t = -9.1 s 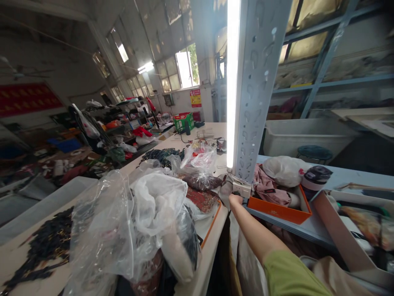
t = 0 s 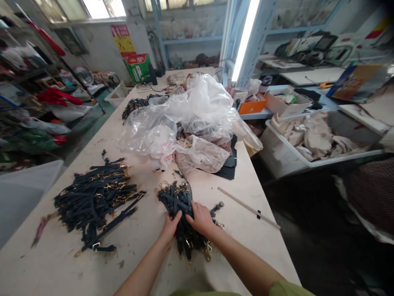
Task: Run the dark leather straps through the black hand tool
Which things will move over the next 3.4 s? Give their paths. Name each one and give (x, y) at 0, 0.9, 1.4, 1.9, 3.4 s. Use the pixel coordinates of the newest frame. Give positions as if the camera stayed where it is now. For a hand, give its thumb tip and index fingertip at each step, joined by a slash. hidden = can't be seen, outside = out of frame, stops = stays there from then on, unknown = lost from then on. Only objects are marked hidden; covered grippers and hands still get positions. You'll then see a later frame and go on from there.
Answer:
long thin stick: (248, 208) (240, 206) (209, 209) (163, 157) hidden
bunch of dark leather straps: (185, 218) (188, 208) (184, 208) stops
left hand: (181, 213)/(179, 210) (174, 224)/(173, 218) (164, 263)/(166, 252) outside unknown
right hand: (188, 217)/(192, 203) (245, 210)/(248, 211) (201, 197)/(205, 199) (151, 166)/(153, 151) (73, 186)/(87, 179)

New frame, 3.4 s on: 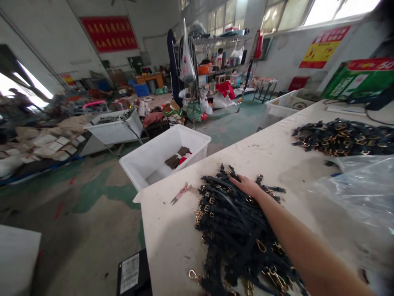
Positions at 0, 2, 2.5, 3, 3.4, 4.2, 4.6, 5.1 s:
right hand: (233, 179)/(239, 176) outside outside outside outside outside outside unknown

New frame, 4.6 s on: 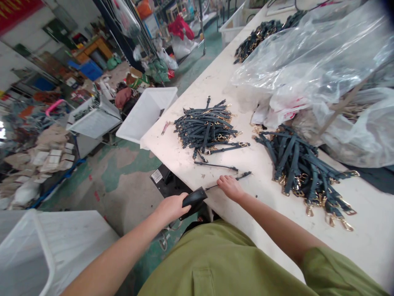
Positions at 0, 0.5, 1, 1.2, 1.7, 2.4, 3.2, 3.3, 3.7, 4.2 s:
black hand tool: (194, 198) (198, 199) (206, 195) (204, 196) (185, 200) (202, 193) (182, 192) (185, 193) (201, 179) (200, 181)
dark leather strap with clasp: (228, 181) (233, 188) (235, 187) (234, 188) (233, 190) stops
dark leather strap with clasp: (216, 165) (216, 165) (216, 165) (216, 165) (216, 165) (216, 165) (231, 177) stops
left hand: (190, 208)/(188, 200) (197, 208)/(194, 201) (201, 205)/(199, 196) (202, 205)/(201, 196) (180, 210)/(179, 201) (200, 203)/(195, 197) (178, 200)/(176, 195) (181, 201)/(179, 196) (198, 189)/(193, 184) (198, 188)/(194, 184)
right hand: (220, 186)/(220, 186) (222, 190)/(221, 188) (222, 190)/(221, 188) (222, 191)/(221, 188) (223, 192)/(222, 190) (222, 191)/(220, 189) (227, 179)/(224, 179) (223, 181)/(222, 179) (213, 177)/(211, 176) (214, 177)/(212, 176)

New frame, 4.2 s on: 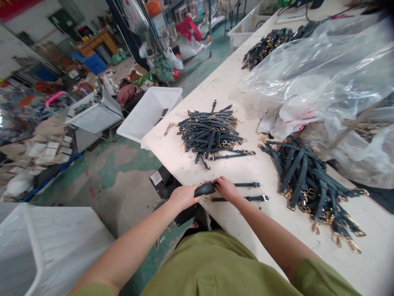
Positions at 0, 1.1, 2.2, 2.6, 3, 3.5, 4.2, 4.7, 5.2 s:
black hand tool: (204, 189) (202, 196) (182, 203) (187, 201) (203, 189) (197, 194) (188, 201) (197, 197) (210, 191)
dark leather strap with clasp: (234, 185) (236, 192) (234, 197) stops
dark leather strap with clasp: (233, 155) (233, 155) (231, 174) (224, 178) (227, 176) (226, 176) (229, 187) (232, 187) (234, 186)
left hand: (201, 197)/(197, 192) (201, 204)/(197, 198) (178, 214)/(176, 207) (185, 211)/(182, 204) (200, 197)/(195, 192) unknown
right hand: (217, 185)/(215, 183) (220, 191)/(218, 190) (214, 183)/(213, 182) (208, 184)/(209, 180) (217, 183)/(215, 181) (217, 182)/(216, 180) (218, 190)/(217, 189) (219, 189)/(217, 187) (223, 189)/(216, 181)

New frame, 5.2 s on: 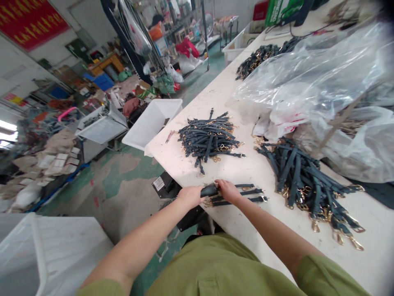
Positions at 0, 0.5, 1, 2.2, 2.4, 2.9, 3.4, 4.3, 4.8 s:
black hand tool: (208, 191) (193, 189) (177, 195) (176, 194) (178, 197) (194, 180) (191, 182) (180, 192) (178, 203)
dark leather strap with clasp: (233, 187) (231, 190) (225, 194) stops
dark leather strap with clasp: hidden hidden hidden (222, 150) (220, 174) (222, 171) (222, 172) (220, 174) (222, 183)
left hand: (204, 199)/(199, 193) (192, 197)/(189, 192) (174, 204)/(173, 198) (173, 205)/(171, 200) (175, 208)/(172, 204) (192, 188)/(188, 185) (192, 187)/(187, 185) (177, 201)/(175, 197) (176, 212)/(174, 206)
right hand: (221, 190)/(215, 182) (223, 193)/(219, 191) (207, 155)/(201, 148) (217, 155)/(218, 153) (208, 180)/(209, 176) (210, 178)/(209, 177) (210, 177)/(210, 176) (206, 181)/(207, 178) (203, 192)/(201, 187)

